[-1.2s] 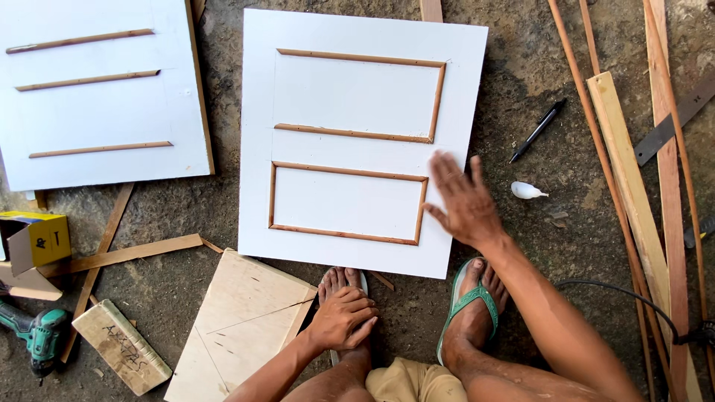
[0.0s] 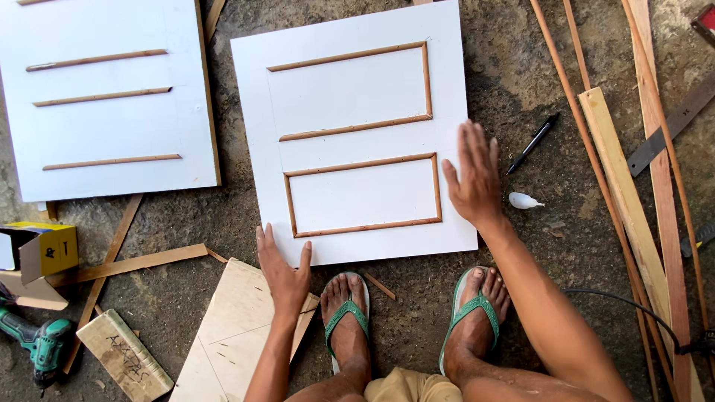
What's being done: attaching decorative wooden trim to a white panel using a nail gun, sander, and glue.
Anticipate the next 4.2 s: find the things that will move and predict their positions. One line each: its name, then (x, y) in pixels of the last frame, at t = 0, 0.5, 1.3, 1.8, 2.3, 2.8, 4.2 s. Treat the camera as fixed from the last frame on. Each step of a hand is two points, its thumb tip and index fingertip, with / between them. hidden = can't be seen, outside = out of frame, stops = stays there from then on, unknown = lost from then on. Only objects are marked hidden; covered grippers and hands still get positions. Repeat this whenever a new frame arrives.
left hand: (309, 243)/(268, 224) (383, 297)/(384, 277) (375, 292)/(380, 279) (375, 292)/(381, 281) (377, 290)/(381, 279) (376, 290)/(381, 279) (394, 319)/(383, 317)
right hand: (443, 161)/(456, 127) (421, 138)/(429, 110) (397, 155)/(409, 110) (373, 168)/(387, 119) (404, 157)/(413, 111) (429, 150)/(445, 106) (436, 297)/(449, 304)

